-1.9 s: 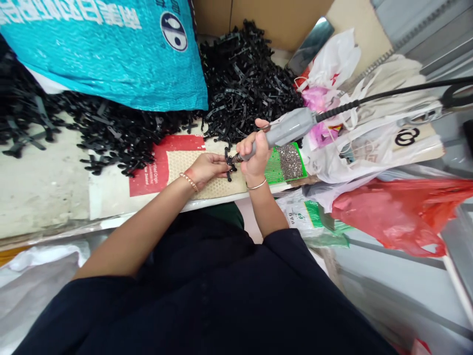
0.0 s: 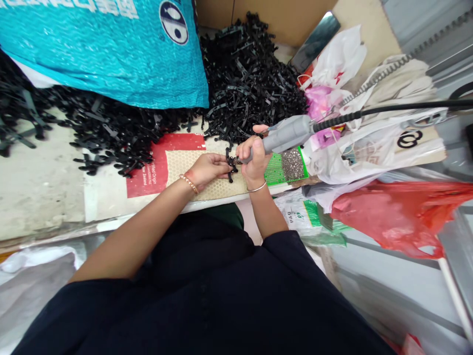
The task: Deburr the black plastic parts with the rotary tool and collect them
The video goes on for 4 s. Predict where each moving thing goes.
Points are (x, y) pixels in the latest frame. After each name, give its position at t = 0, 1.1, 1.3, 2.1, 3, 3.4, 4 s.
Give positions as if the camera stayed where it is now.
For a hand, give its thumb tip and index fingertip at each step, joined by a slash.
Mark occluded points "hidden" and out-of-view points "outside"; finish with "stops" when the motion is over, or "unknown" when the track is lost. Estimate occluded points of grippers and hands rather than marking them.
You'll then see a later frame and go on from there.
gray corded rotary tool: (278, 138) (282, 164) (286, 166) (270, 150) (264, 143) (268, 143) (297, 123)
small black plastic part: (231, 164) (213, 165) (62, 147) outside hidden hidden hidden
left hand: (240, 171)/(232, 164) (229, 155)/(217, 157) (84, 145)/(80, 133) outside outside outside (19, 142)/(30, 137)
right hand: (257, 135)/(252, 132) (269, 163)/(269, 156) (268, 167)/(271, 161) (253, 154)/(258, 140) (244, 146)/(250, 132) (254, 143)/(260, 129) unknown

